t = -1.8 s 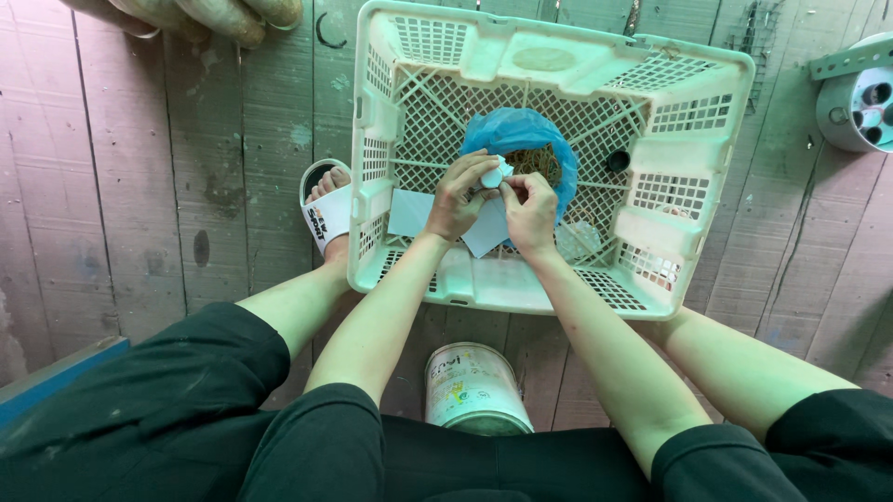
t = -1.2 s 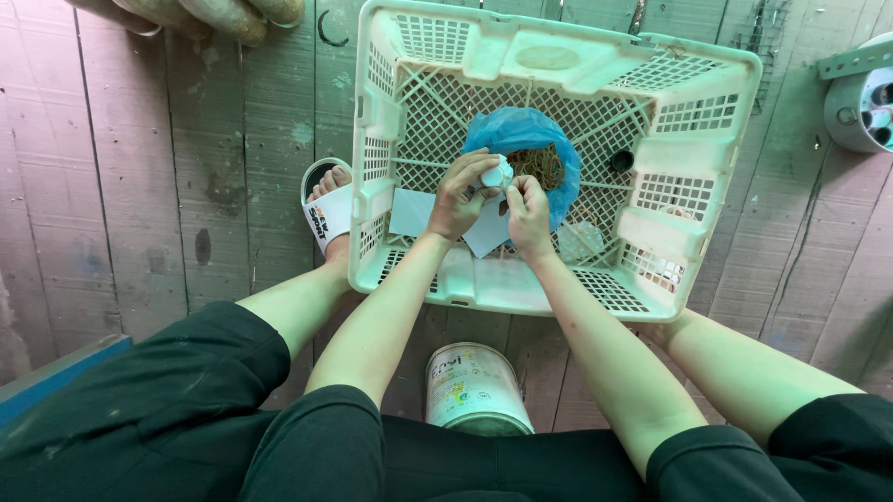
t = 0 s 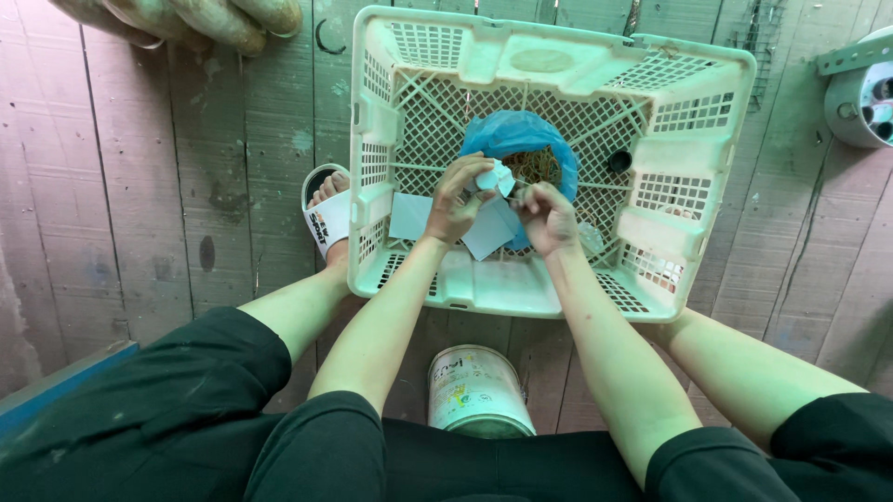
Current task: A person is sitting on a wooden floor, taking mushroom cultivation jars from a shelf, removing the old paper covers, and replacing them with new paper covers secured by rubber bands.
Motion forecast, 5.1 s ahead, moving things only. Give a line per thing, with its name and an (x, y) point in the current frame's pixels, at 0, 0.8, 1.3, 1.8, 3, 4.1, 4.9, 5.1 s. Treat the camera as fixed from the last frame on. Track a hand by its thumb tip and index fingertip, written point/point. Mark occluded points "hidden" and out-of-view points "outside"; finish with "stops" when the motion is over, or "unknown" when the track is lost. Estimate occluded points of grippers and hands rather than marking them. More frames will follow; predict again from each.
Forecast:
thin yellow rubber band: (512, 192) (511, 185) (512, 185) (522, 182) (492, 194) hidden hidden hidden
right hand: (535, 184)/(541, 202) (509, 186)/(519, 162) (506, 184)/(510, 162) (515, 181)/(523, 158) (504, 217)/(516, 216) (506, 220)/(486, 214) (502, 216)/(486, 209) (493, 215)/(486, 209)

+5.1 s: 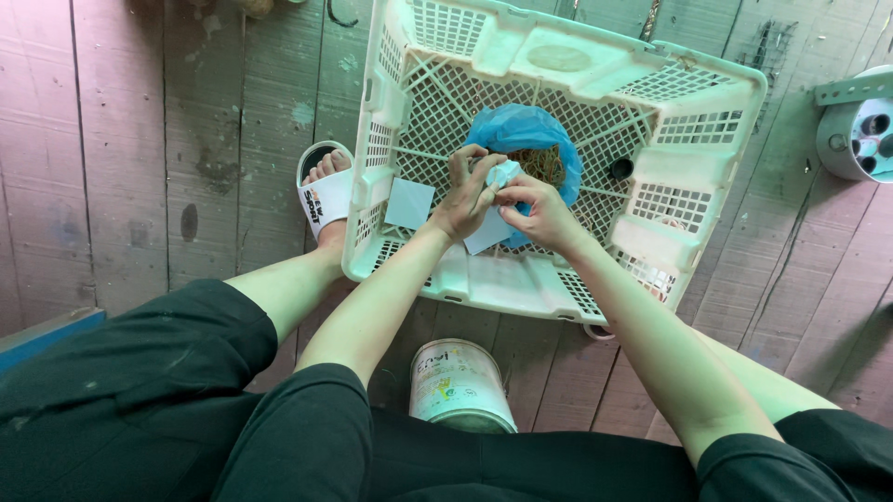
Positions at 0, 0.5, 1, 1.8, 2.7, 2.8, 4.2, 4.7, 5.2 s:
left hand: (496, 183)/(504, 159) (498, 185)/(507, 159) (504, 185)/(509, 163) (505, 186)/(509, 163) (505, 183)/(503, 160) (503, 178)/(494, 161) (472, 164)/(467, 176) (467, 170)/(464, 178) (476, 182)/(470, 187)
right hand: (498, 207)/(492, 201) (524, 160)/(517, 173) (499, 172)/(506, 174) (514, 175)/(513, 180) (510, 165)/(506, 171) (510, 163)/(506, 170) (503, 166)/(502, 170) (502, 169)/(500, 171) (504, 181)/(504, 183)

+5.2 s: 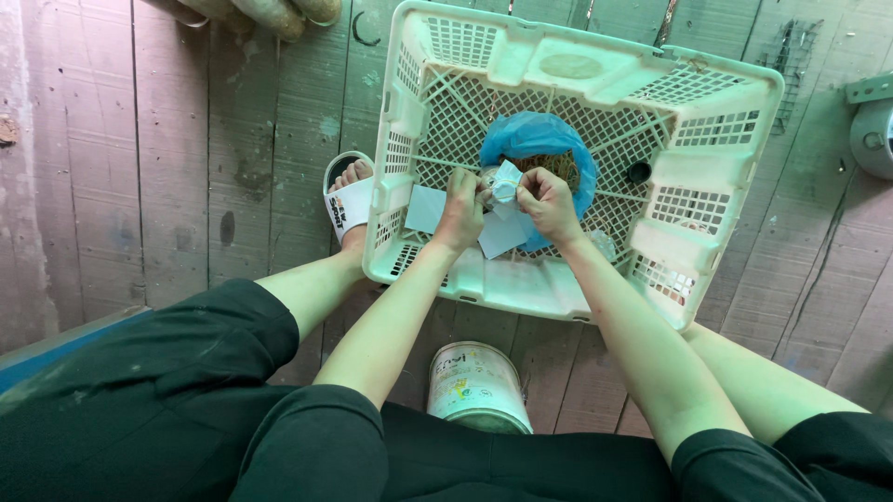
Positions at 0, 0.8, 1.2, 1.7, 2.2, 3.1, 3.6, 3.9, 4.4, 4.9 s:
glass bottle of brown substrate: (500, 199) (500, 202) (495, 200) (502, 196) (505, 190) (503, 192) (503, 194) (502, 189) (577, 201) (655, 344)
white paper cover: (504, 185) (504, 190) (500, 190) (505, 181) (510, 176) (508, 179) (508, 180) (506, 174) (591, 174) (685, 329)
thin yellow rubber band: (504, 195) (504, 194) hidden hidden hidden hidden hidden hidden hidden (711, 286)
left hand: (491, 189)/(485, 194) (493, 194)/(486, 197) (488, 198)/(483, 198) (491, 183)/(487, 182) (495, 174)/(501, 167) (502, 186)/(516, 160) (518, 208)/(511, 160) (519, 201)/(510, 153) (577, 234)/(602, 139) (730, 376)/(733, 278)
right hand: (518, 187)/(518, 190) (520, 201)/(518, 197) (519, 201)/(515, 195) (522, 188)/(517, 180) (523, 176)/(514, 161) (505, 191)/(514, 169) (501, 189)/(513, 167) (500, 184)/(514, 158) (572, 194)/(606, 136) (727, 302)/(716, 267)

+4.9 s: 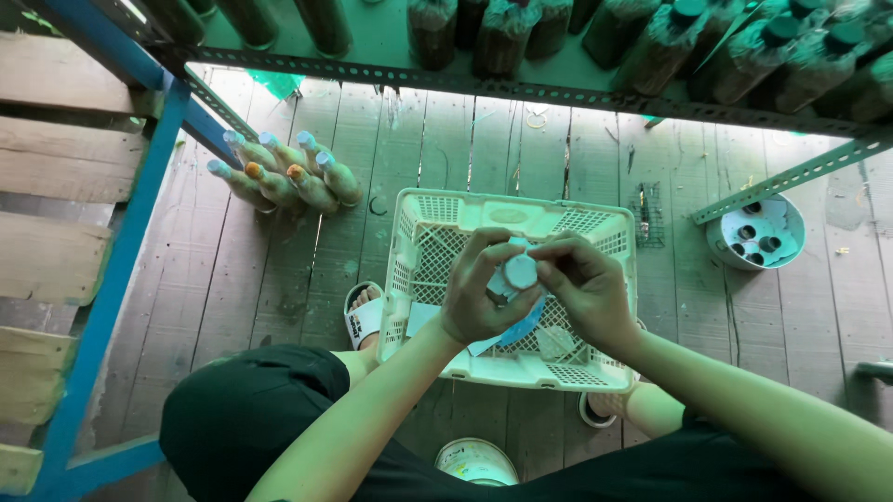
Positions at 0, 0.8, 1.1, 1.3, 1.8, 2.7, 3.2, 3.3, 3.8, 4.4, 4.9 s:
glass bottle of brown substrate: (509, 282) (496, 284) (494, 282) (495, 276) (490, 276) (492, 278) (492, 281) (490, 278) (492, 281) (498, 285) (500, 294)
white paper cover: (518, 272) (504, 275) (503, 273) (504, 265) (498, 264) (501, 267) (500, 271) (498, 268) (501, 271) (505, 274) (508, 282)
thin yellow rubber band: (530, 259) (524, 272) (546, 268) (567, 257) (564, 261) (560, 268) (551, 274) (545, 275) (534, 266) (526, 274) hidden
left hand: (542, 289)/(525, 247) (521, 291)/(499, 254) (518, 289)/(497, 252) (514, 281)/(496, 245) (507, 280)/(489, 245) (512, 280)/(493, 249) (511, 284)/(493, 252) (508, 281)/(493, 250) (514, 283)/(496, 253) (517, 286)/(501, 256) (524, 298)/(518, 264)
right hand: (536, 263)/(530, 252) (536, 272)/(533, 279) (562, 260)/(552, 265) (589, 246)/(577, 250) (601, 242)/(606, 263) (562, 261)/(574, 234) (599, 265)/(573, 276) (561, 293)/(554, 302) (539, 269)/(541, 295) (524, 274)/(532, 259) (520, 289)/(517, 273)

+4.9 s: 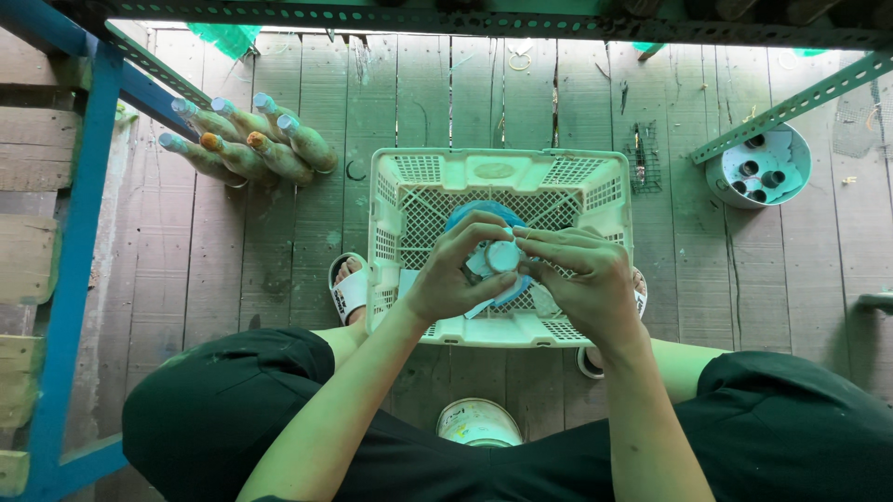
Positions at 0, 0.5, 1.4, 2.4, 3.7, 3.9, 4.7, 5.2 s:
glass bottle of brown substrate: (494, 271) (479, 297) (476, 314) (481, 317) (484, 295) (485, 291) (489, 281) (490, 269)
white paper cover: (502, 257) (499, 276) (499, 289) (509, 297) (504, 271) (503, 268) (503, 260) (505, 248)
thin yellow rubber band: hidden hidden hidden hidden (510, 266) (506, 264) (512, 265) (545, 253)
left hand: (520, 274)/(513, 236) (515, 293)/(500, 244) (499, 304)/(496, 260) (528, 321)/(513, 275) (517, 286)/(491, 243) (514, 283)/(489, 239) (516, 278)/(481, 235) (519, 271)/(496, 208)
right hand: (515, 264)/(512, 247) (511, 282)/(507, 269) (505, 309)/(495, 282) (515, 314)/(490, 282) (512, 279)/(528, 270) (512, 273)/(529, 269) (526, 252)/(540, 259) (544, 254)/(563, 260)

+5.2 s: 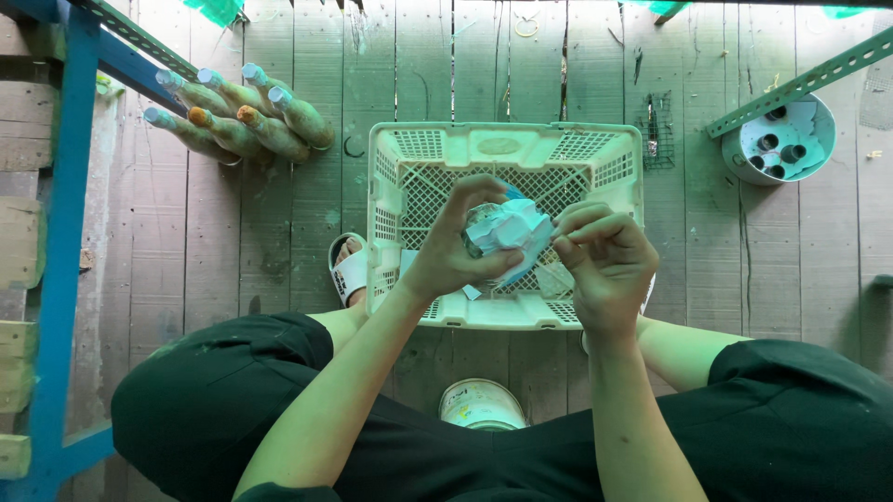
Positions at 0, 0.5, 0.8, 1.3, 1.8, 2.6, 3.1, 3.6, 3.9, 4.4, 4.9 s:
glass bottle of brown substrate: (494, 254) (501, 265) (503, 264) (507, 265) (502, 265) (504, 269) (504, 267) (509, 264) (510, 256) (496, 250) (492, 254)
white paper cover: (511, 231) (516, 240) (521, 248) (523, 252) (519, 254) (514, 260) (519, 254) (525, 249) (526, 236) (504, 211) (502, 215)
thin yellow rubber band: (554, 237) (602, 227) (559, 216) (536, 223) (524, 221) (513, 238) (518, 243) (523, 243) (527, 251) (507, 220) (505, 216)
left hand: (525, 256)/(501, 188) (526, 257)/(518, 216) (535, 266)/(526, 225) (539, 271)/(529, 228) (537, 270)/(523, 232) (542, 274)/(523, 238) (526, 262)/(523, 228) (518, 258)/(531, 227) (533, 254)/(523, 220) (520, 233)/(492, 193) (515, 226)/(496, 192)
right hand: (552, 238)/(573, 244) (604, 211)/(627, 215) (551, 214)/(585, 211) (526, 215)/(563, 216) (537, 223)/(556, 208) (529, 236)/(516, 245) (510, 261)/(528, 238) (514, 264)/(525, 239) (523, 259)/(539, 235) (519, 232)/(530, 224) (536, 282)/(575, 306)

